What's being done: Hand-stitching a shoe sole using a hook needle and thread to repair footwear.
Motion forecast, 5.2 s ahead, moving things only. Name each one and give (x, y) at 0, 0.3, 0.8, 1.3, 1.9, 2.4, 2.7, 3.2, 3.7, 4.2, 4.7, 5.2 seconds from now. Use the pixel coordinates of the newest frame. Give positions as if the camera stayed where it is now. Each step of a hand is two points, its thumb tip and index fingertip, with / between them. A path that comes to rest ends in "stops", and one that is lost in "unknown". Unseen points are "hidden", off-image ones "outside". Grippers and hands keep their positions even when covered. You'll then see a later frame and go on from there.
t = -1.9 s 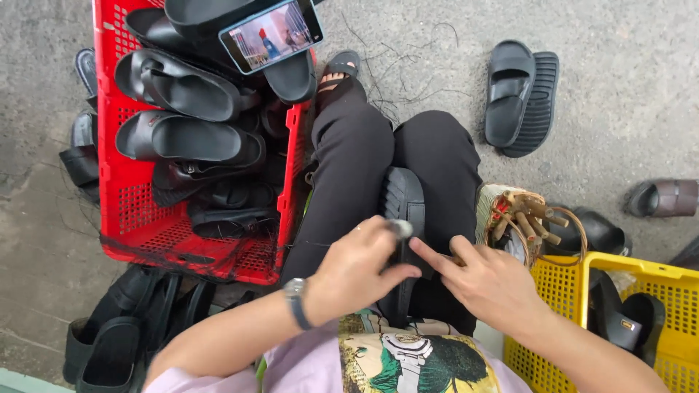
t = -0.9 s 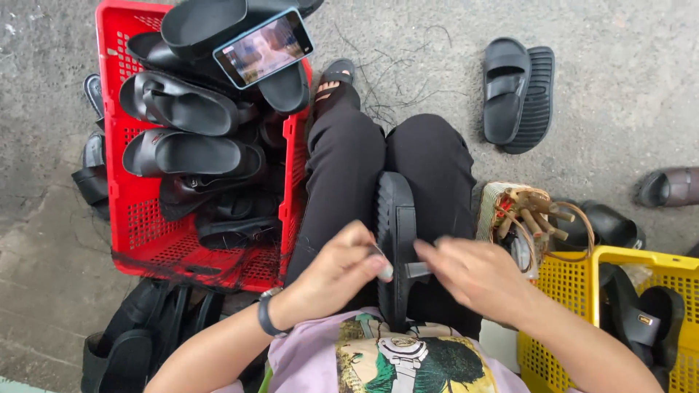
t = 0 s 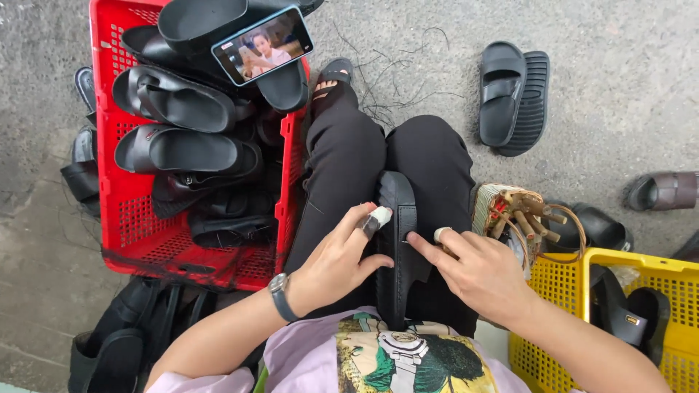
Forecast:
wooden-handled hook needle: (443, 250) (432, 249) (413, 248) (433, 258) (430, 250) (435, 246) (438, 244) (425, 243) (412, 242) (429, 260) (457, 245) (448, 255)
black stitching thread: (321, 214) (341, 224) (374, 241) (320, 242) (347, 216) (373, 189) (360, 213) (345, 222) (330, 231) (314, 240) (347, 214) (382, 185)
left hand: (387, 262)/(381, 216) (390, 260)/(379, 223) (378, 252)/(377, 236) (406, 261)/(398, 267) (397, 266)/(377, 255) (324, 58)/(344, 61) (280, 101)/(267, 112) (394, 246)/(366, 222) (371, 252)/(380, 246) (396, 254)/(392, 259) (397, 268)/(368, 234) (378, 107)/(407, 131)
right hand: (441, 257)/(411, 233) (419, 253)/(407, 235) (418, 261)/(411, 241) (456, 269)/(444, 250) (426, 278)/(427, 221) (435, 271)/(420, 257) (437, 258)/(416, 233) (417, 238)/(396, 223) (416, 252)/(416, 233) (454, 266)/(436, 252) (451, 266)/(469, 265) (428, 246)/(412, 245)

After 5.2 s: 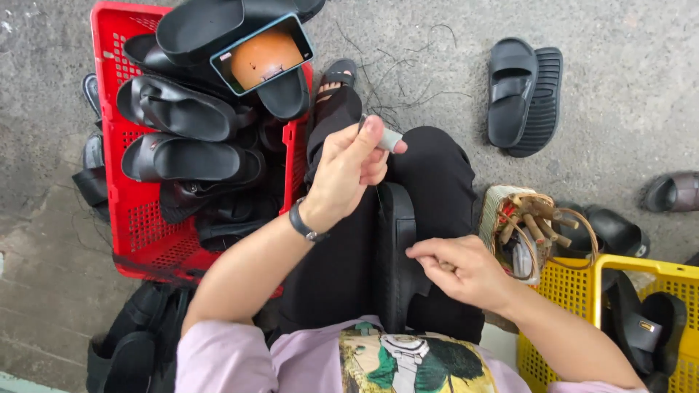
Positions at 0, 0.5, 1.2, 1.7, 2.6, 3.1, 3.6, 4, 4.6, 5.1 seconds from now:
wooden-handled hook needle: (446, 265) (442, 244) hidden hidden (458, 274) (444, 237) (428, 236) (414, 236) (409, 235) (452, 242)
black stitching thread: (378, 196) hidden hidden (315, 243) (347, 221) (365, 208) hidden hidden hidden hidden
left hand: (372, 119)/(402, 141) (390, 256)/(373, 221) (383, 281)/(386, 265) (401, 256)/(397, 252) (369, 226)/(390, 208) (314, 130)/(296, 138) (399, 254)/(372, 220) (400, 254)/(367, 226) (389, 249)/(360, 243) (403, 248)/(390, 234)
right hand: (426, 256)/(410, 255) (440, 250)/(407, 233) (419, 250)/(408, 231) (503, 269)/(454, 244) (438, 272)/(427, 261) (440, 243)/(410, 225) (424, 241)/(396, 225) (425, 246)/(405, 225) (416, 240)/(401, 221) (452, 255)/(412, 228)

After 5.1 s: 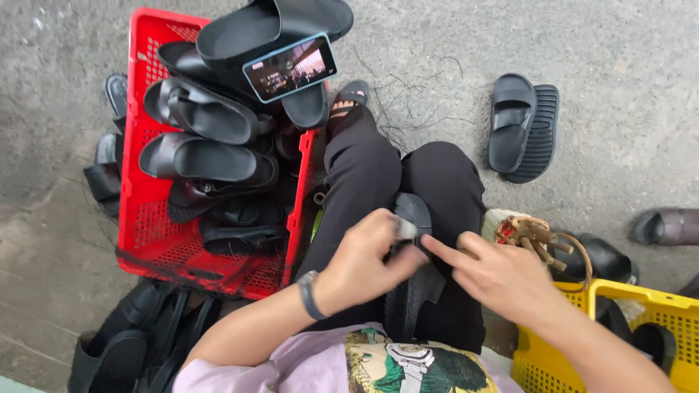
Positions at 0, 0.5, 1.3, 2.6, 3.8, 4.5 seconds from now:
wooden-handled hook needle: (463, 252) (444, 269) (448, 260) (425, 240) (427, 256) (432, 235)
black stitching thread: hidden (339, 242) (396, 200) hidden hidden (385, 194)
left hand: (418, 253)/(407, 238) (411, 269)/(400, 275) (393, 121)/(415, 146) (386, 251)/(395, 239) (410, 271)/(389, 252) (367, 136)/(342, 158)
right hand: (462, 265)/(425, 236) (459, 286)/(450, 275) (435, 249)/(419, 250) (431, 250)/(425, 227) (443, 258)/(431, 240) (446, 244)/(427, 222)

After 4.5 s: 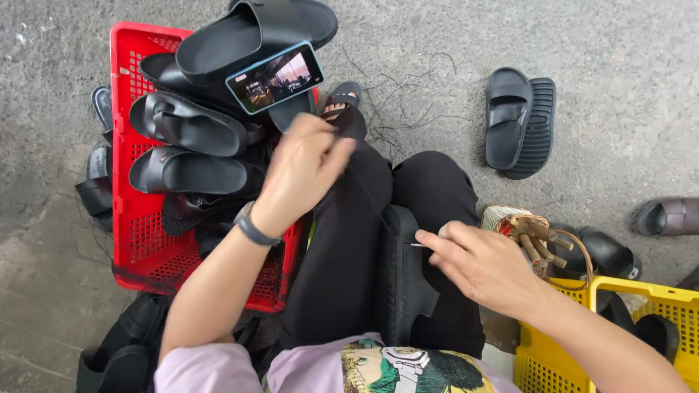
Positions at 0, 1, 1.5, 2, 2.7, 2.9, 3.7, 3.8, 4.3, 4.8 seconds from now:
wooden-handled hook needle: (424, 246) (420, 243) (448, 240) (448, 243) (448, 248) (442, 250) (413, 259) (424, 277) (443, 252) (450, 254)
black slide sandal: (402, 275) (404, 277) (400, 277) (400, 281) (399, 281) (398, 290) (397, 282) stops
left hand: (352, 146)/(328, 169) (402, 265)/(375, 245) (400, 266)/(371, 245) (401, 267)/(373, 243) (385, 257)/(383, 251) (406, 263)/(404, 262) (395, 279)/(367, 252) (385, 267)/(369, 283) (373, 119)/(374, 158) (396, 262)/(382, 220)
right hand: (439, 254)/(418, 232) (427, 252)/(414, 233) (446, 247)/(411, 229) (423, 248)/(402, 232) (452, 262)/(413, 235) (496, 273)/(456, 250) (428, 266)/(413, 246) (428, 267)/(417, 262) (426, 247)/(409, 252) (440, 257)/(413, 240)

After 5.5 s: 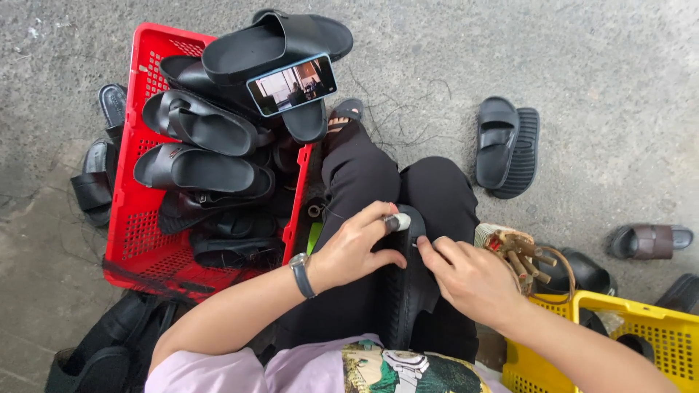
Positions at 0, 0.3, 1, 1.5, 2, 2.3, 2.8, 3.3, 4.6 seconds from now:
wooden-handled hook needle: (418, 245) (413, 245) (409, 242) (416, 242) (423, 241) (429, 233) (438, 264) (469, 308) (436, 272)
black stitching thread: hidden hidden hidden hidden hidden hidden (361, 233) hidden (403, 240)
left hand: (404, 264)/(399, 226) (399, 266)/(398, 225) (391, 260)/(390, 234) (408, 260)/(405, 247) (410, 259)/(404, 245) (416, 259)/(389, 264) (312, 222)/(295, 227) (394, 273)/(398, 275) (406, 257)/(382, 248)
right hand: (440, 264)/(421, 236) (425, 256)/(417, 240) (426, 264)/(421, 239) (472, 286)/(445, 261) (440, 248)/(429, 226) (431, 237)/(434, 235) (419, 273)/(421, 273) (448, 317)/(451, 322) (420, 259)/(412, 263)

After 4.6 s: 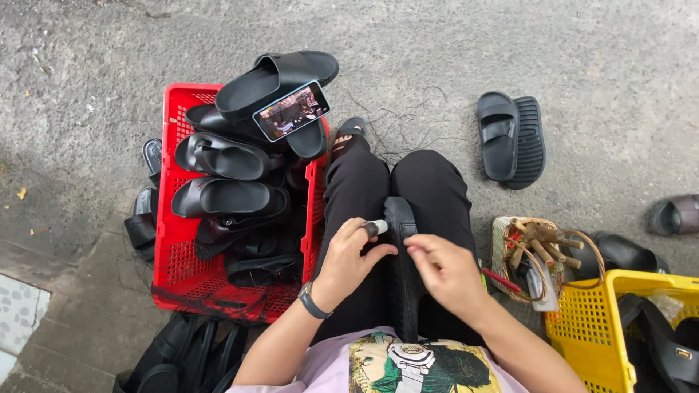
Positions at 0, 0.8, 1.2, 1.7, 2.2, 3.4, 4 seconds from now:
wooden-handled hook needle: (430, 260) (445, 240) (514, 238) hidden hidden hidden hidden
red thread snips: (499, 279) (499, 279) (499, 279) (491, 263) (503, 241) (403, 234) (395, 238)
black stitching thread: (391, 231) (402, 225) (428, 236) (381, 226) (337, 216) (386, 223) hidden
left hand: (400, 249)/(375, 243) (389, 253)/(375, 232) (372, 245)/(363, 202) (423, 239)/(411, 228) (415, 244)/(407, 235) (405, 208)/(403, 213) (394, 242)/(374, 245)
right hand: (413, 249)/(406, 254) (425, 238)/(417, 232) (507, 248)/(510, 243) (491, 279)/(486, 274) (509, 257)/(502, 230) (407, 236)/(409, 220) (426, 237)/(421, 215)

